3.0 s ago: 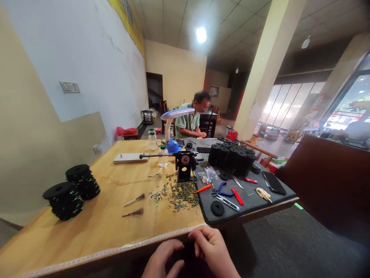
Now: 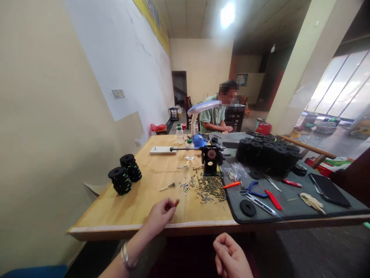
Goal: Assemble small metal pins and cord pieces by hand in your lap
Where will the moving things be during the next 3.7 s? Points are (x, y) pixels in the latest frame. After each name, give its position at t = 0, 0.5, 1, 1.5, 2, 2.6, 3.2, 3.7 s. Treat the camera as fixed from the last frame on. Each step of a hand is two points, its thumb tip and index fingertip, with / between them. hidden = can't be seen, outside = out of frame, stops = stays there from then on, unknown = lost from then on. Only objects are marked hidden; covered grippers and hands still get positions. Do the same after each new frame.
bundle of wire pins with red-orange beads: (176, 203) (200, 244) (202, 248) (202, 247) (194, 250) (192, 247) (194, 250) (198, 251)
left hand: (176, 207)/(174, 210) (204, 250)/(198, 253) (208, 254)/(200, 257) (209, 254)/(201, 256) (207, 249)/(203, 254) (205, 247)/(201, 252) (208, 250)/(202, 256) (211, 254)/(205, 259)
right hand: (215, 239)/(216, 248) (204, 241)/(207, 251) (205, 242)/(208, 251) (207, 241)/(210, 251) (207, 243)/(210, 254) (205, 249)/(210, 262) (206, 246)/(211, 259) (210, 244)/(211, 253)

